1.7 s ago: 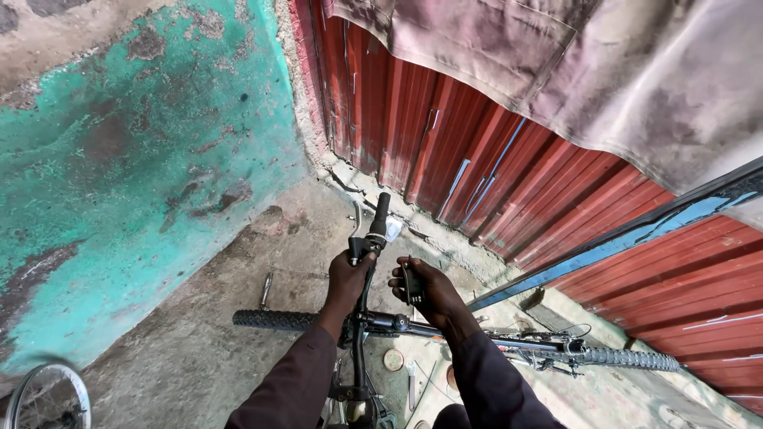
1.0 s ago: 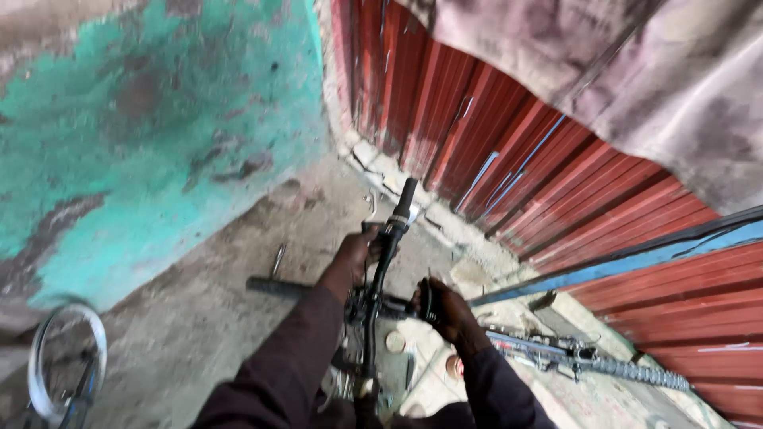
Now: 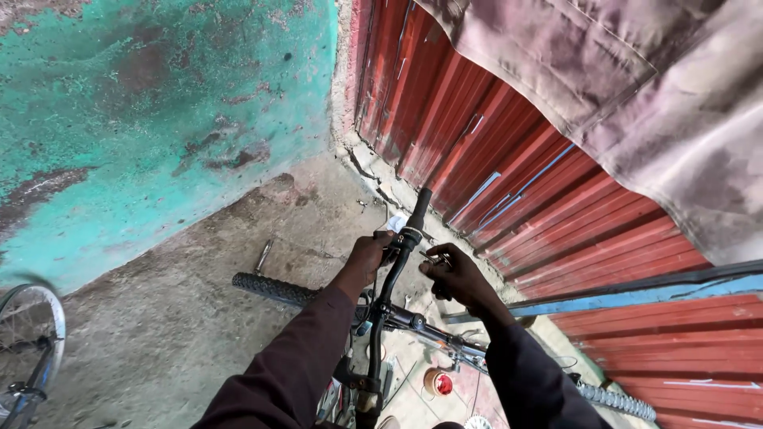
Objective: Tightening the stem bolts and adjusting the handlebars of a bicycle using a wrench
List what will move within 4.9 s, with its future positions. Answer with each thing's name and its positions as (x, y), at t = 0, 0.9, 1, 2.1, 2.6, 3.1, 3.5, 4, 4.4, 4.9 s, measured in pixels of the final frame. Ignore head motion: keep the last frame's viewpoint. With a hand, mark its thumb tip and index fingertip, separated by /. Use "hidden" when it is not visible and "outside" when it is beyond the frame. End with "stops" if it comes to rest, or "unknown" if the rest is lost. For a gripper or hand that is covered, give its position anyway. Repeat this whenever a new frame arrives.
folding hex key multi-tool: (439, 260) (431, 258) (440, 273) (449, 304) (439, 287) (422, 246) (418, 242) (415, 242) stops
left hand: (393, 232)/(393, 239) (397, 240)/(394, 247) (399, 240)/(395, 246) (395, 235)/(394, 248) (395, 236)/(393, 246) (402, 241)/(398, 248) (406, 239)/(401, 247) (410, 243)/(405, 252) (412, 241)/(406, 250) (404, 238)/(403, 248)
right hand: (429, 262)/(431, 255) (429, 268)/(429, 254) (433, 279)/(436, 272) (439, 307)/(445, 306) (429, 294)/(434, 289) (417, 251)/(416, 244) (417, 256)/(421, 248) (414, 247)/(419, 247) (423, 255)/(430, 254) (410, 247)/(408, 238)

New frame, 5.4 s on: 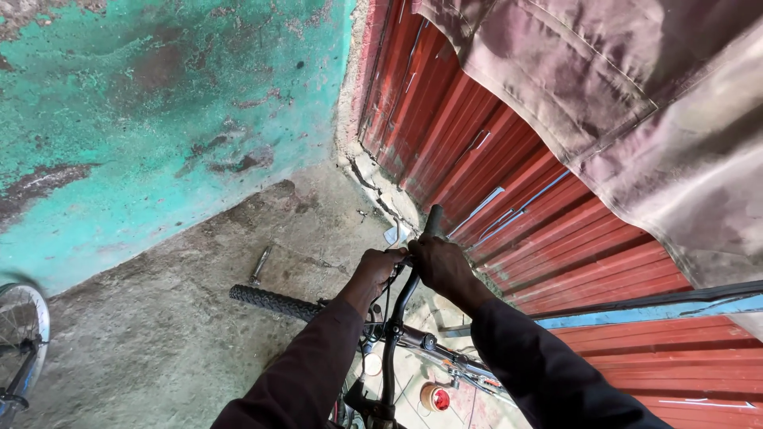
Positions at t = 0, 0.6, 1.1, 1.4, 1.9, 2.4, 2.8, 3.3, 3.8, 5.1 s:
folding hex key multi-tool: (419, 251) (416, 254) (503, 330) (475, 328) (419, 240) (419, 253) (417, 241) (413, 250) (412, 250) (425, 247)
black mountain bicycle: (411, 337) (412, 339) (416, 326) (414, 318) (411, 318) (409, 329) stops
left hand: (407, 251)/(399, 261) (403, 248)/(398, 258) (404, 232)/(403, 242) (405, 230)/(399, 240) (405, 231)/(405, 246) (405, 245)/(404, 259) (409, 245)/(407, 259) (410, 243)/(397, 255) (413, 243)/(413, 254) (411, 243)/(406, 255)
right hand: (412, 261)/(414, 257) (415, 259)/(420, 258) (520, 311)/(507, 309) (484, 299)/(479, 299) (415, 229)/(417, 252) (415, 248)/(417, 266) (417, 245)/(422, 240) (420, 255)/(427, 244) (418, 252)/(420, 244) (420, 249)/(427, 246)

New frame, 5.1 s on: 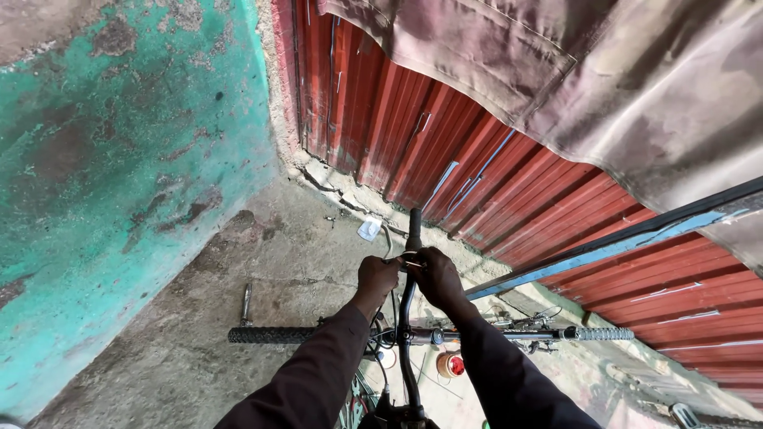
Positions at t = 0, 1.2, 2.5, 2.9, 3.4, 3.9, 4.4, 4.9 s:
folding hex key multi-tool: (412, 262) (414, 263) (415, 253) (416, 257) (414, 259) (439, 269) (439, 265) (430, 269)
right hand: (409, 266)/(414, 260) (418, 269)/(416, 258) (410, 251)/(423, 262) (411, 262)/(415, 255) (413, 265)/(414, 260) (449, 251)/(438, 253) (438, 258)/(450, 250) (432, 264)/(431, 245)

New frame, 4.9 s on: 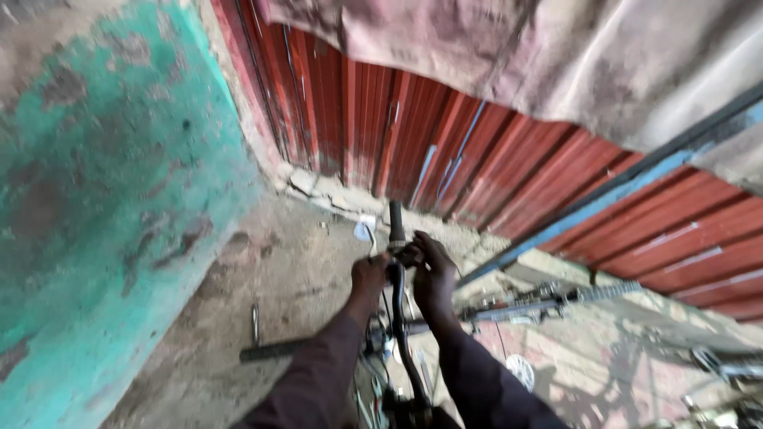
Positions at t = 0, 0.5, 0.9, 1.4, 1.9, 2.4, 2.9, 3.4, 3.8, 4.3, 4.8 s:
folding hex key multi-tool: (410, 255) (435, 223) (437, 267) (433, 295) (437, 290) (434, 261) (440, 260) (444, 254) (444, 262) stops
black mountain bicycle: (415, 328) (418, 316) (418, 319) (420, 320) (424, 325) (431, 326) (440, 324) (454, 317) (459, 327) stops
left hand: (388, 247)/(388, 257) (388, 247)/(387, 253) (391, 246)/(391, 252) (392, 247)/(392, 257) (398, 258)/(393, 264) (419, 270)/(402, 262) (423, 274)/(410, 255) (426, 269)/(412, 252) (424, 276)/(413, 258) stops
right hand: (413, 249)/(407, 230) (437, 225)/(427, 206) (447, 243)/(442, 249) (424, 268)/(435, 276) (431, 272)/(422, 273) (426, 259)/(429, 265) (442, 260)/(440, 261) (445, 258)/(440, 255) (445, 263)/(439, 260) (440, 263)/(436, 262) (443, 267)/(444, 266)

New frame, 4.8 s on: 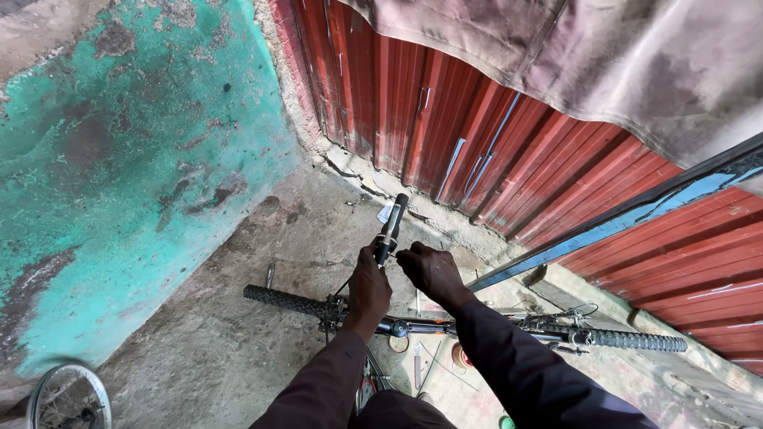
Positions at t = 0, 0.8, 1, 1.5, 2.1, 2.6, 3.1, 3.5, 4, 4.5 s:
folding hex key multi-tool: (402, 257) (417, 276) (417, 278) (413, 266) (415, 266) (418, 273) (409, 274) (414, 257) (403, 283) (407, 254)
right hand: (403, 265)/(406, 265) (397, 254)/(396, 264) (399, 253)/(398, 269) (400, 264)/(405, 260) (398, 273)/(414, 256) (404, 253)/(403, 263) (392, 279)/(410, 271) (399, 254)/(413, 236) (420, 253)/(393, 277) (418, 240)/(402, 250)

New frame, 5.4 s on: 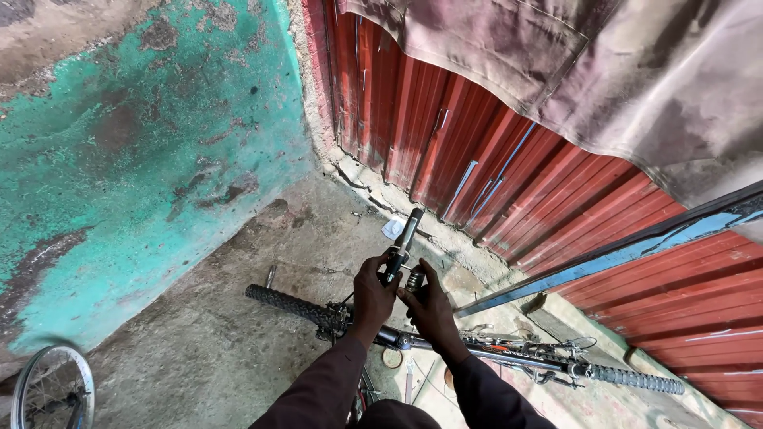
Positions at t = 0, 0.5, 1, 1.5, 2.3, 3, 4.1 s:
folding hex key multi-tool: (415, 281) (423, 259) (418, 280) (410, 284) (399, 261) (398, 243) (396, 247)
black mountain bicycle: (404, 341) (403, 339) (404, 336) (405, 336) (403, 336) (397, 321) (397, 322)
left hand: (397, 274)/(388, 258) (397, 268)/(387, 259) (396, 262)/(388, 257) (398, 263)/(388, 256) (370, 248)/(380, 267) (371, 234)/(376, 253) (397, 243)/(393, 258)
right hand: (398, 286)/(427, 262) (422, 234)/(417, 256) (432, 268)/(406, 285) (417, 279)/(405, 280) (388, 274)/(405, 263) (387, 254)/(403, 241) (373, 256)/(399, 244)

